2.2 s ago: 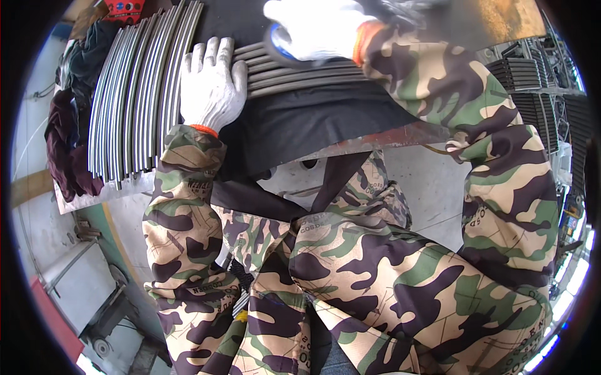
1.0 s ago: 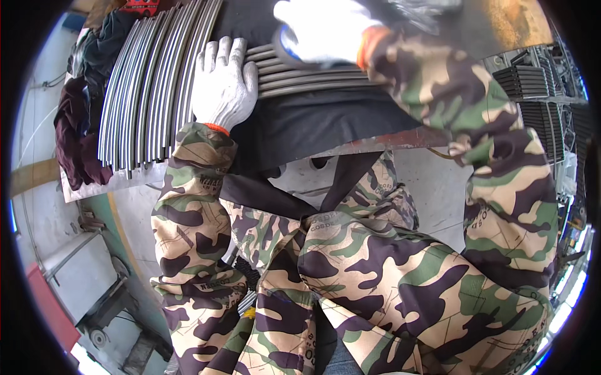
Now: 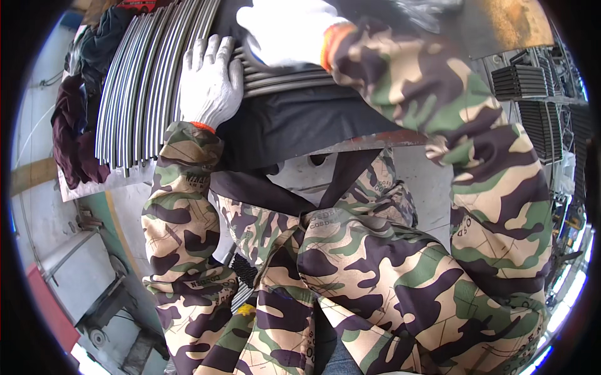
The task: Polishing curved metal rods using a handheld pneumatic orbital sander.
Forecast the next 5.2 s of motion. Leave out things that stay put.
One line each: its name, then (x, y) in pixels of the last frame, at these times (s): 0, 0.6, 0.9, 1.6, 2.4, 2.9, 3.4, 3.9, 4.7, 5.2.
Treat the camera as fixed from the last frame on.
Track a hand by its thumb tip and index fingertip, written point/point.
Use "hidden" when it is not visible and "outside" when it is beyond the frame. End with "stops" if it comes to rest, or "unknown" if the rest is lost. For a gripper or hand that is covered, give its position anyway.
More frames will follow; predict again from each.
blue pneumatic orbital sander: (257, 54) (327, 40) (339, 46) (360, 33) (347, 32) (350, 52) (313, 47) (307, 40) (308, 42) (330, 49)
small bunch of curved metal rods: (279, 77) (295, 60) (292, 63) (293, 54) (289, 57) (285, 63) (282, 66) (287, 66) (288, 65) (281, 71)
left hand: (235, 60)/(229, 39) (245, 49)/(231, 29) (245, 49)/(232, 27) (239, 44)/(226, 23) (244, 48)/(231, 30) (253, 48)/(247, 34) (243, 52)/(229, 34) (252, 47)/(238, 27) (247, 40)/(231, 24) (244, 41)/(226, 28)
right hand: (260, 26)/(259, 18) (326, 21)/(330, 9) (340, 22)/(348, 12) (361, 14)/(369, 3) (351, 21)/(353, 9) (352, 34)/(352, 19) (309, 35)/(311, 20) (298, 26)/(300, 10) (298, 27)/(302, 12) (329, 28)/(332, 11)

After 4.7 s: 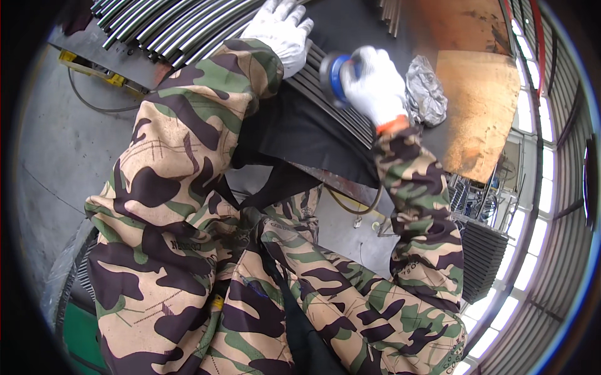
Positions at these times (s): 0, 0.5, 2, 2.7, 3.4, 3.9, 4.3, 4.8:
blue pneumatic orbital sander: (340, 79) (344, 94) hidden (343, 116) (359, 102) (363, 103) (347, 110) (350, 94)
small bunch of curved metal rods: (310, 80) (301, 79) (282, 75) (287, 82) (298, 88) stops
left hand: (306, 38)/(307, 15) (305, 37)/(302, 14) (253, 89)/(277, 33) (271, 105)/(289, 43) (286, 110)/(306, 49) unknown
right hand: (347, 66)/(356, 58) (359, 82)/(370, 74) (327, 104)/(333, 94) (351, 113)/(356, 103) (370, 94)/(377, 89) (372, 94)/(380, 87) (356, 104)/(361, 95) (359, 87)/(363, 80)

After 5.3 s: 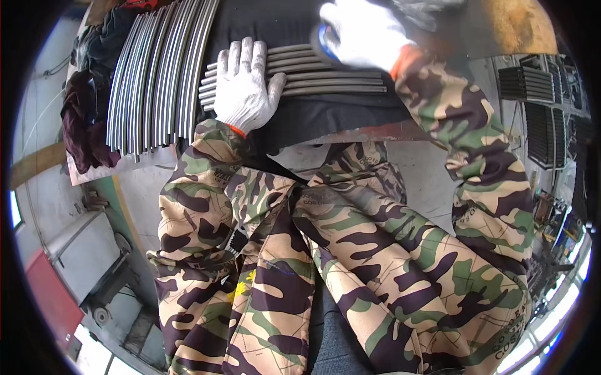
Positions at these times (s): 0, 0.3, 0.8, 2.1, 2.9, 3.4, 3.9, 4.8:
blue pneumatic orbital sander: (328, 41) (321, 44) (312, 57) (329, 46) (338, 56) (343, 48) (342, 57) (342, 60)
small bunch of curved metal rods: (290, 70) (290, 69) (284, 73) (292, 64) (291, 67) (297, 70) (294, 62) (305, 55)
left hand: (277, 75)/(259, 43) (279, 70)/(262, 40) (261, 63)/(239, 41) (256, 44)/(241, 22) (255, 51)/(240, 28) (278, 76)/(269, 40) (282, 37)/(261, 14) (298, 31)/(282, 10)
right hand: (331, 31)/(335, 20) (324, 30)/(324, 19) (316, 46)/(320, 34) (334, 30)/(341, 18) (345, 43)/(351, 33) (348, 35)/(354, 26) (349, 41)/(356, 32) (348, 47)/(356, 38)

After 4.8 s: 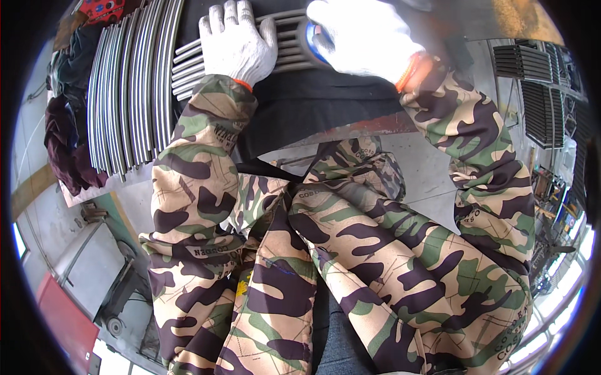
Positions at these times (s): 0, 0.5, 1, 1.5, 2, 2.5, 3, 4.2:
blue pneumatic orbital sander: (316, 41) (310, 33) (317, 37) hidden hidden hidden (323, 12) (340, 30)
small bunch of curved metal rods: (279, 42) (275, 48) (272, 56) (270, 59) (268, 56) (273, 59) (279, 53) (277, 48)
left hand: (268, 18)/outside (268, 30)/(247, 8) (260, 38)/(239, 24) (246, 41)/(232, 15) (248, 34)/(230, 10) (254, 45)/(235, 18) (269, 40)/(244, 14) (268, 29)/(245, 6)
right hand: (320, 27)/(328, 15) (313, 16)/(321, 5) (321, 21)/(329, 10) (325, 30)/(326, 22) (324, 40)/(321, 23) (317, 25)/(318, 11) (326, 1)/outside (345, 14)/outside

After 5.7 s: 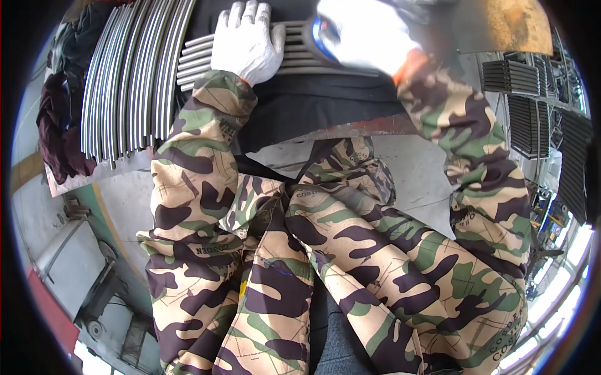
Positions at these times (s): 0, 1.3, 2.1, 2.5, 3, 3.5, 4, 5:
blue pneumatic orbital sander: (322, 39) (336, 40) (311, 30) (307, 46) (282, 37) (269, 45) (275, 30) (293, 29)
small bunch of curved metal rods: (284, 48) (279, 48) (275, 51) (272, 55) (266, 57) (258, 57) (264, 56) (273, 55)
left hand: (279, 25)/(267, 3) (270, 34)/(256, 9) (249, 34)/(231, 13) (246, 40)/(236, 15) (234, 44)/(232, 19) (231, 39)/(218, 17) (232, 40)/(221, 18) (241, 33)/(233, 12)
right hand: (328, 23)/(334, 13) (340, 25)/(349, 16) (314, 16)/(318, 5) (310, 30)/(317, 21) (282, 21)/(288, 9) (268, 29)/(273, 16) (273, 10)/outside (294, 10)/(303, 1)

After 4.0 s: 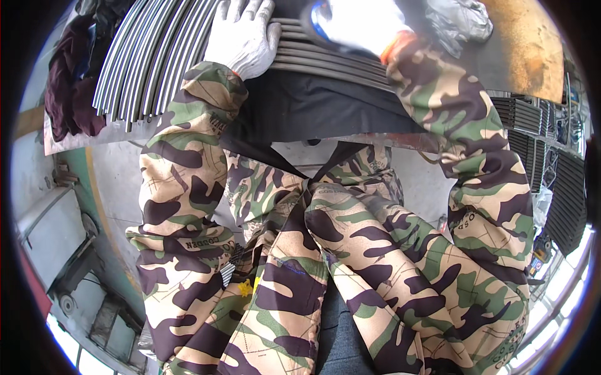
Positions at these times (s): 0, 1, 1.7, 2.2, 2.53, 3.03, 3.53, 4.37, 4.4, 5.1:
blue pneumatic orbital sander: (320, 24) (338, 28) (361, 37) (354, 41) (323, 31) (312, 47) (316, 46) (344, 38) (343, 37) (344, 55)
small bunch of curved metal rods: (300, 48) (308, 49) (316, 57) (312, 63) (303, 64) (293, 65) (292, 63) (306, 54) stops
left hand: (272, 24)/outside (281, 20)/outside (269, 32)/(271, 9) (266, 42)/(260, 15) (259, 41)/(257, 13) (262, 40)/(257, 12) (259, 36)/(256, 10) (263, 28)/(257, 4) (262, 27)/(257, 3) (273, 29)/(265, 5)
right hand: (324, 5)/outside (344, 10)/(353, 4) (372, 21)/(379, 15) (363, 28)/(369, 21) (334, 16)/(334, 10) (325, 28)/(324, 20) (331, 33)/(332, 25) (351, 25)/(359, 17) (352, 23)/(360, 14) (353, 44)/(360, 36)

